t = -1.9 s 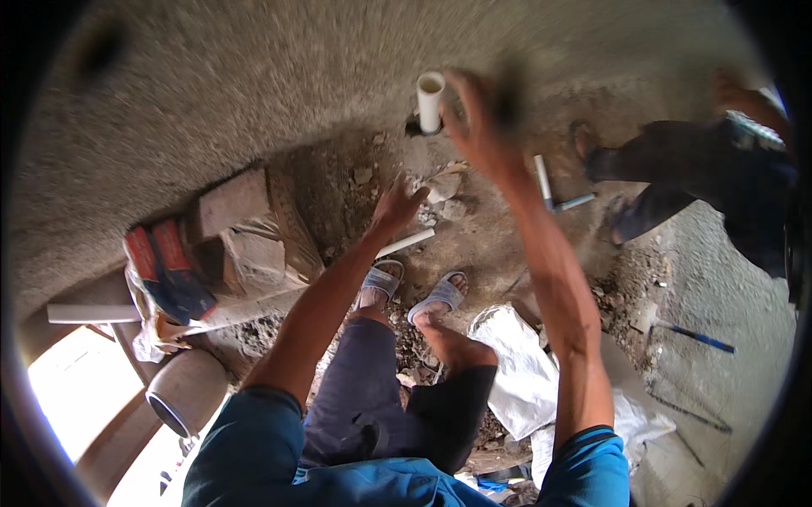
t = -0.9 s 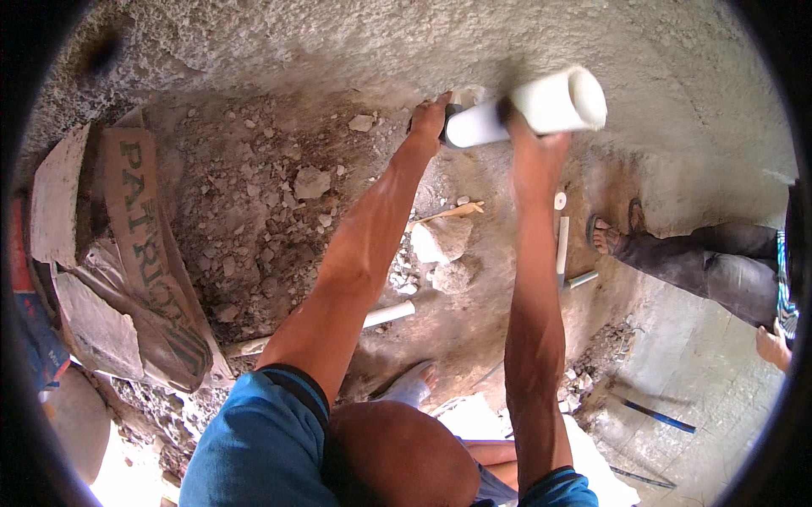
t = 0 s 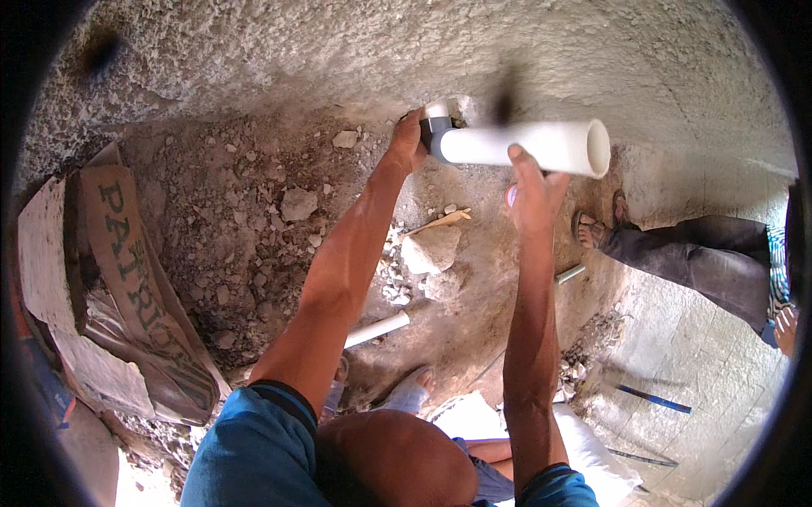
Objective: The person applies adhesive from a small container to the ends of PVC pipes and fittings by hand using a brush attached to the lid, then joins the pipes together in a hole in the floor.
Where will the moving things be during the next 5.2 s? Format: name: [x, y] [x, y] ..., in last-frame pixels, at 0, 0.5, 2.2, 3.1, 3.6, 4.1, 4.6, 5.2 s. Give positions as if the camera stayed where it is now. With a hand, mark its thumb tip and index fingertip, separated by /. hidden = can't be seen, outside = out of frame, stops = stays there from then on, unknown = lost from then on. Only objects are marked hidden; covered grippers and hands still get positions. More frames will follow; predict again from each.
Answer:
wide white PVC pipe with gray elbow: [500, 144] [497, 114] [484, 113] [501, 123] [389, 183] [498, 348] [412, 353] [387, 360]
metal adhesive can with white label: [513, 195] [513, 195] [513, 195] [513, 195] [513, 195] [513, 195] [513, 195] [496, 194]
left hand: [422, 105]/[438, 109] [423, 107]/[437, 109] [422, 105]/[432, 116] [423, 99]/[432, 109] [431, 109]/[432, 111] [440, 140]/[432, 145] [443, 282]/[438, 251] [415, 335]/[417, 290]
right hand: [508, 149]/[536, 128] [507, 97]/[540, 82] [422, 138]/[448, 124] [436, 137]/[459, 121] [421, 178]/[445, 153] [497, 259]/[531, 262] [500, 320]/[499, 299] [515, 206]/[528, 194]

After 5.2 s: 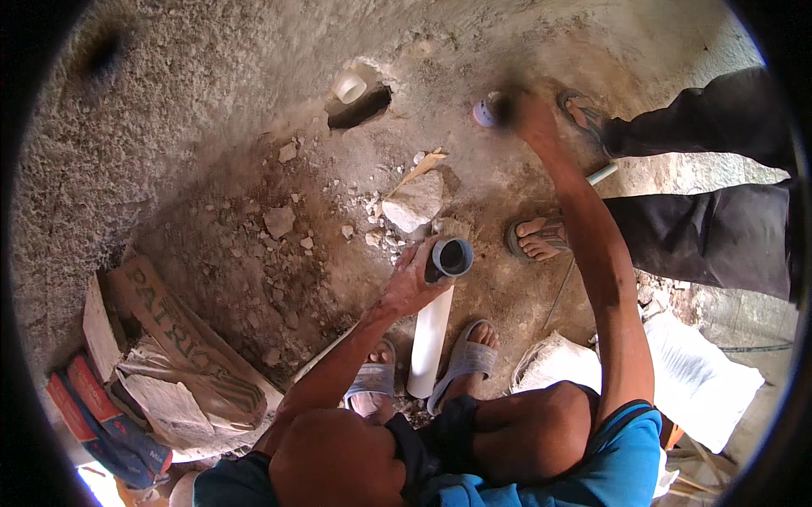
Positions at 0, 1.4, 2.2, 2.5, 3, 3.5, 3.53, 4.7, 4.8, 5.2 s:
metal adhesive can with white label: [486, 113] [495, 99] [472, 123] [474, 171] [451, 173] [461, 173] [462, 173] [519, 66] [501, 54] [475, 70]
white lid with applicator brush: hidden [534, 111] [505, 259] [486, 253] [476, 263] [541, 208] [537, 210] [547, 142] [552, 122] [522, 148]
left hand: [456, 282]/[441, 236] [483, 113]/[513, 80] [464, 146]/[472, 96] [481, 197]/[465, 143] [462, 199]/[440, 149] [473, 204]/[455, 148] [475, 205]/[457, 148] [554, 64]/outside [538, 44]/outside [457, 13]/outside
right hand: [507, 113]/[515, 95] [531, 120]/[543, 97] [512, 272]/[507, 241] [489, 270]/[478, 245] [484, 278]/[472, 257] [534, 234]/[549, 194] [533, 233]/[547, 193] [575, 148]/[544, 104] [546, 150]/[554, 99] [545, 161]/[513, 120]

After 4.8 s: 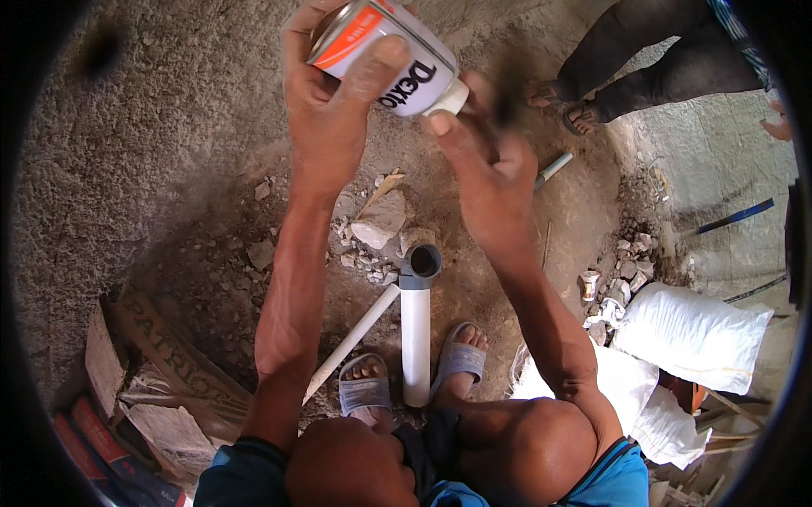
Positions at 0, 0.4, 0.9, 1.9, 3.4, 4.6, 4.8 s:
metal adhesive can with white label: [386, 57] [380, 77] [390, 93] [361, 139] [402, 225] [415, 195] [420, 179]
white lid with applicator brush: [450, 100] [432, 128] [437, 120] [480, 180] [454, 261] [447, 220] [454, 211]
left hand: [399, 40]/outside [349, 37]/[350, 19] [367, 63]/[389, 64] [334, 122]/[348, 123] [378, 204]/[395, 198] [391, 178]/[411, 169] [396, 176]/[404, 140]
right hand: [448, 122]/[451, 83] [450, 130]/[423, 110] [432, 146]/[447, 104] [496, 184]/[484, 167] [462, 277]/[455, 248] [452, 243]/[454, 212] [459, 222]/[459, 193]

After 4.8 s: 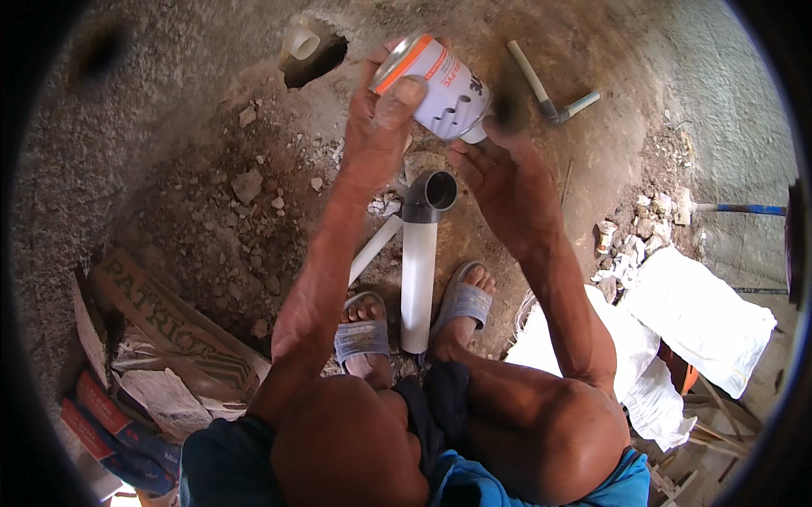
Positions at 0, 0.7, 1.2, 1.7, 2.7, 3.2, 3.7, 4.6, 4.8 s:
metal adhesive can with white label: [434, 87] [369, 89] [272, 119] [295, 146] [301, 145] [283, 141] [277, 109] [274, 44] [278, 65]
white lid with applicator brush: [476, 131] [455, 135] [385, 21] [348, 19] [311, 63] [324, 35] [321, 63] [327, 55] [312, 52]
left hand: [402, 79]/[414, 44] [350, 68]/[358, 26] [229, 134]/[261, 120] [249, 152]/[288, 136] [257, 147]/[293, 136] [246, 146]/[278, 131] [232, 110]/[272, 99] [227, 48]/[247, 28] [245, 40]/[269, 57]
right hand: [482, 144]/[483, 111] [480, 123]/[453, 123] [395, 9]/[391, 18] [342, 27]/[350, 10] [324, 80]/[313, 64] [331, 46]/[328, 23] [348, 79]/[311, 40] [329, 44]/[320, 39] [322, 67]/[322, 24]

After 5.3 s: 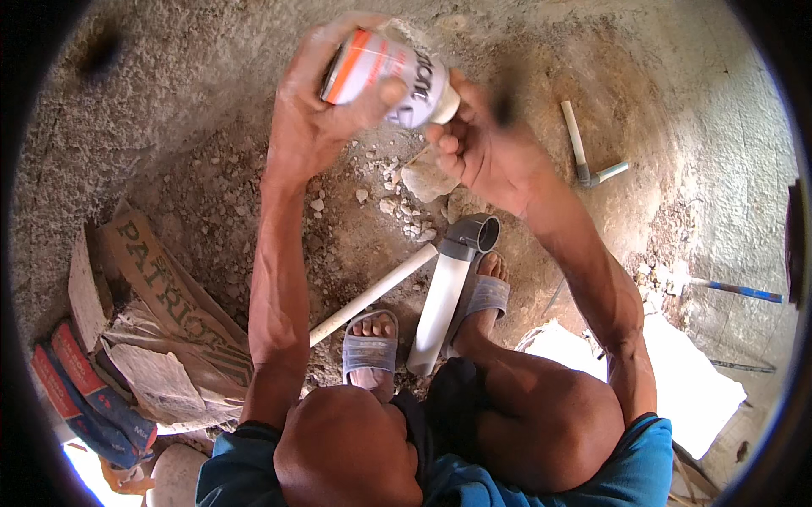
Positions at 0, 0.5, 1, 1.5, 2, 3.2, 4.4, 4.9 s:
wide white PVC pipe with gray elbow: [444, 292] [444, 292] [444, 292] [444, 292] [444, 292] [444, 292] [527, 56] [485, 31]
metal adhesive can with white label: [387, 80] [397, 130] [397, 142] [446, 192] [437, 195] [401, 203] [362, 183] [365, 178]
white lid with applicator brush: [444, 104] [541, 137] [555, 232] [530, 231] [549, 237] [414, 192] [358, 173] [362, 171]
left hand: [407, 87]/[377, 23] [362, 103]/[389, 123] [359, 128]/[393, 140] [412, 171]/[440, 174] [406, 175]/[430, 179] [363, 180]/[404, 187] [382, 201]/[335, 168] [331, 80]/[320, 93]
right hand: [465, 77]/[427, 101] [549, 152]/[546, 125] [553, 248]/[561, 217] [528, 242]/[532, 219] [543, 245]/[553, 232] [447, 214]/[450, 172] [533, 52]/[522, 43] [467, 40]/[475, 22]

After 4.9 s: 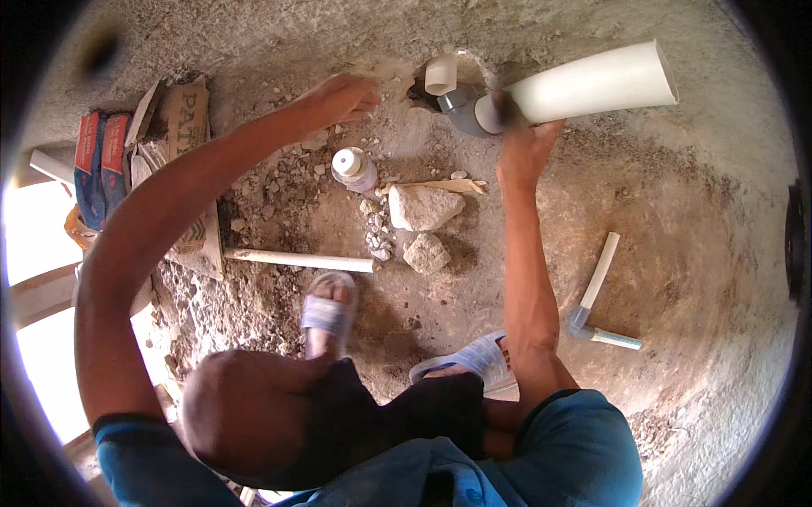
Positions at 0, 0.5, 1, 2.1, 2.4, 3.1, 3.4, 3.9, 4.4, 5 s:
wide white PVC pipe with gray elbow: [543, 96] [515, 106] [482, 84] [487, 73] [489, 73] [503, 82] [499, 79] [515, 94] [482, 65] [499, 83]
left hand: [371, 79]/[372, 87] [428, 76]/[437, 84] [438, 77]/[451, 85] [444, 68]/[458, 82] [443, 71]/[456, 84] [446, 70]/[457, 86] [447, 69]/[460, 81] [445, 67]/[460, 84] [446, 70]/[465, 81] [451, 73]/[468, 84]
right hand: [501, 93]/[543, 85] [478, 112]/[521, 111] [458, 96]/[507, 95] [463, 90]/[509, 91] [461, 89]/[508, 91] [471, 99]/[504, 95] [472, 93]/[504, 94] [454, 86]/[504, 90] [426, 63]/[499, 65] [438, 111]/[462, 105]

